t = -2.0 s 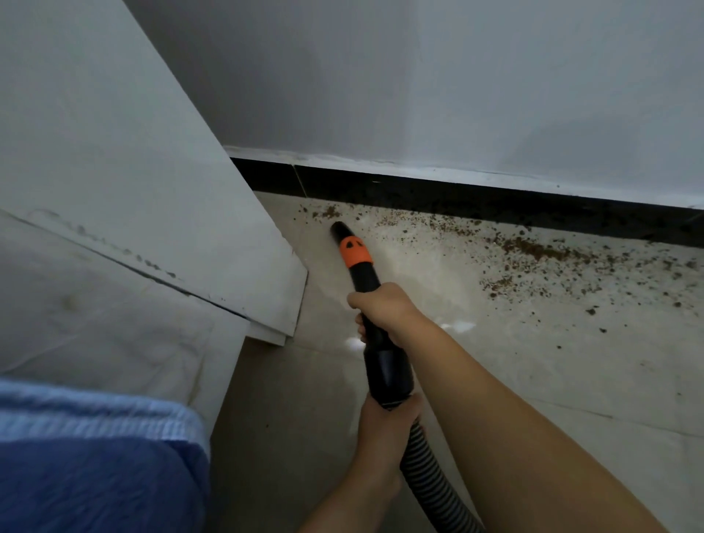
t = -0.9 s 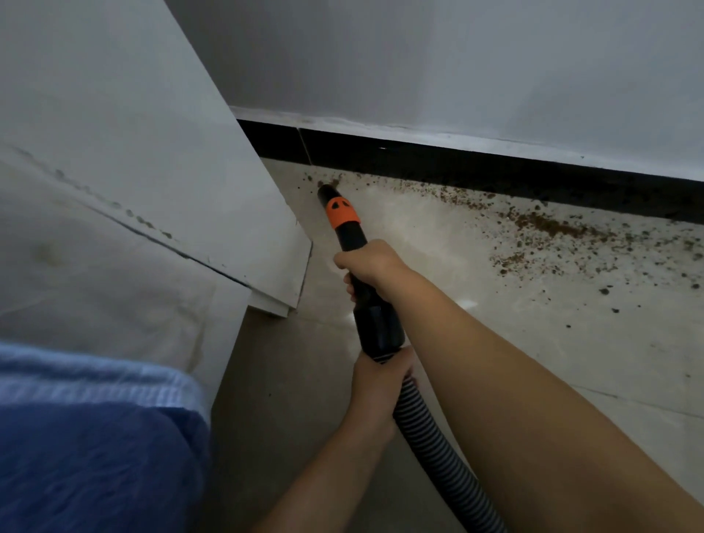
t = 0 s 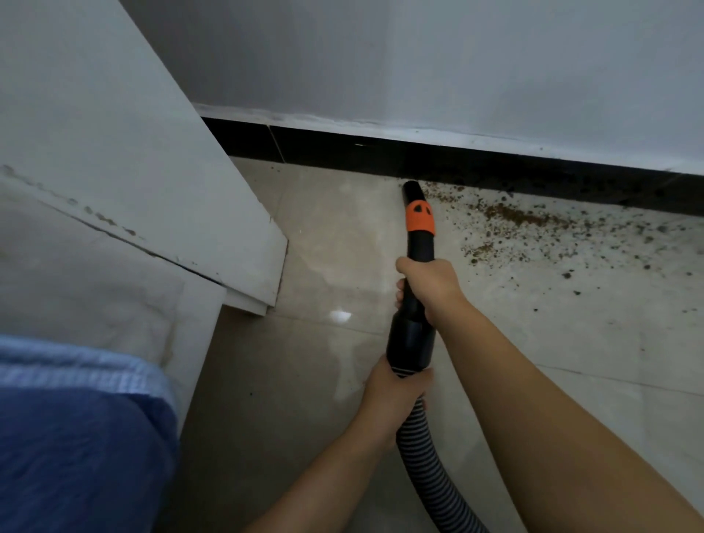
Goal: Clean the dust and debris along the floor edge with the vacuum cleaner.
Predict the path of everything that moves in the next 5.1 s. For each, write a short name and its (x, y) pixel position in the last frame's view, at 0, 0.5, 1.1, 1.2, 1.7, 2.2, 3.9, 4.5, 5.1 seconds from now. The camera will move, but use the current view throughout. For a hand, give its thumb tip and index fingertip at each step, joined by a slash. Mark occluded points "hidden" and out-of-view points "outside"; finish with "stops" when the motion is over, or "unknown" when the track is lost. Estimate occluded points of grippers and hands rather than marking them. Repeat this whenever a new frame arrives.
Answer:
black vacuum hose with orange-collared nozzle: (414, 321) (379, 291) (337, 250) (338, 252) (302, 237) (391, 305) (510, 459) (591, 463) (537, 421)
left hand: (426, 372)/(420, 369) (408, 339)/(401, 336) (384, 278)/(377, 279) (390, 276)/(385, 274) (344, 271)/(342, 273) (424, 354)/(421, 353) outside/(525, 519) outside/(601, 526) (569, 489)/(545, 464)
right hand: (394, 268)/(401, 274) (347, 247)/(355, 247) (295, 230)/(299, 226) (290, 234)/(294, 231) (265, 209)/(269, 207) (358, 260)/(366, 260) (484, 403)/(488, 394) (566, 400)/(578, 398) (510, 366)/(516, 360)

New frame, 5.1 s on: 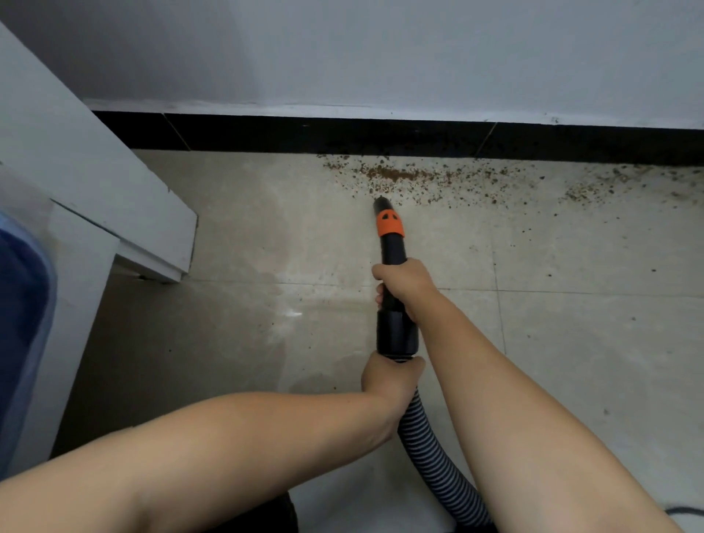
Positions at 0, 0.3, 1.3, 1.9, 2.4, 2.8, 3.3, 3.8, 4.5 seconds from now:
black vacuum hose with orange-collared nozzle: (397, 315) (456, 315) (434, 286) (371, 280) (424, 279) (422, 305) (391, 286) (414, 266) (382, 257)
left hand: (419, 358)/(409, 350) (474, 369)/(459, 359) (452, 337)/(441, 331) (397, 320)/(387, 314) (435, 325)/(426, 316) (451, 350)/(440, 341) (423, 324)/(415, 321) (426, 312)/(420, 307) (400, 297)/(392, 294)
right hand: (373, 277)/(380, 273) (432, 277)/(440, 274) (416, 250)/(423, 249) (348, 244)/(356, 243) (407, 244)/(415, 241) (393, 271)/(399, 266) (360, 257)/(365, 252) (398, 233)/(405, 229) (364, 223)/(370, 221)

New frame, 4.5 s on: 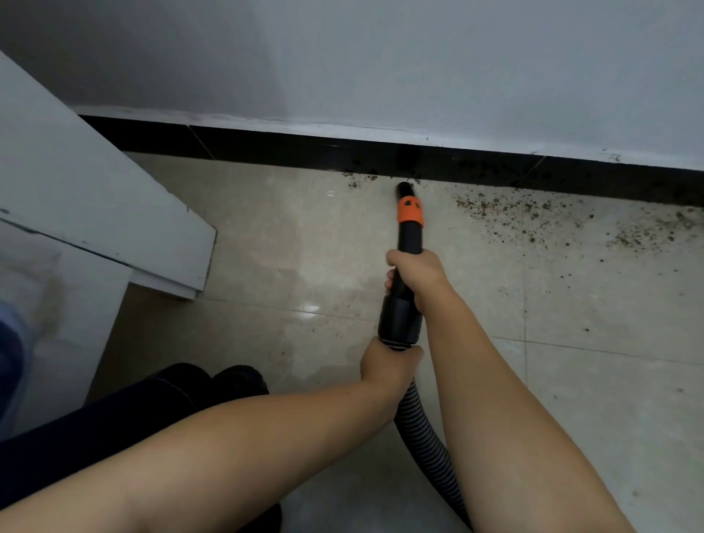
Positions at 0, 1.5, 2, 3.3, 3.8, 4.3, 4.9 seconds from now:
black vacuum hose with orange-collared nozzle: (401, 302) (421, 290) (476, 374) (621, 454) (592, 404) (545, 373) (590, 403)
left hand: (418, 350)/(409, 343) (433, 343)/(427, 339) (496, 432)/(488, 427) (634, 530)/(611, 505) (612, 472)/(595, 455) (576, 435)/(570, 426) (610, 472)/(600, 460)
right hand: (386, 263)/(392, 260) (408, 252)/(417, 250) (453, 330)/(462, 326) (600, 397)/(611, 398) (570, 351)/(576, 348) (524, 323)/(533, 319) (560, 349)/(569, 347)

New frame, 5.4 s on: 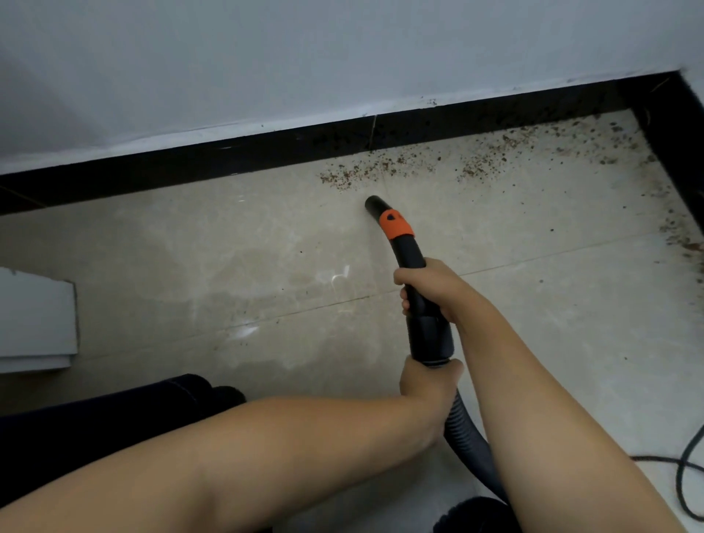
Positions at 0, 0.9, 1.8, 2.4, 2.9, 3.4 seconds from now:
black vacuum hose with orange-collared nozzle: (428, 319) (424, 293) (427, 260) (396, 286) (390, 270) (427, 241)
left hand: (459, 363)/(448, 355) (451, 339)/(443, 333) (440, 304)/(431, 301) (425, 327)/(417, 322) (408, 310)/(402, 305) (440, 284)/(431, 281)
right hand: (395, 286)/(399, 280) (391, 258)/(396, 254) (406, 225)/(413, 223) (364, 254)/(367, 249) (368, 233)/(376, 228) (408, 208)/(415, 205)

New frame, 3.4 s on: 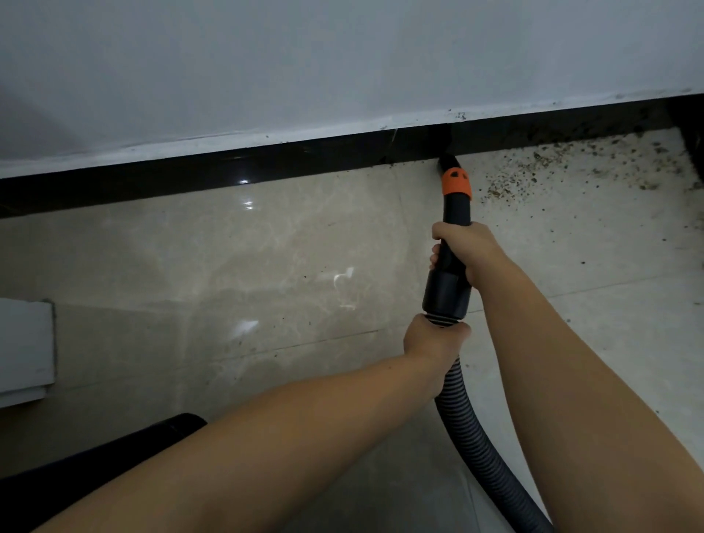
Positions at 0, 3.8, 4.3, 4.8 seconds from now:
black vacuum hose with orange-collared nozzle: (449, 279) (666, 346) (663, 361) (634, 318)
right hand: (429, 239)/(437, 236) (641, 299)/(652, 299) (618, 314)/(626, 310) (617, 274)/(631, 274)

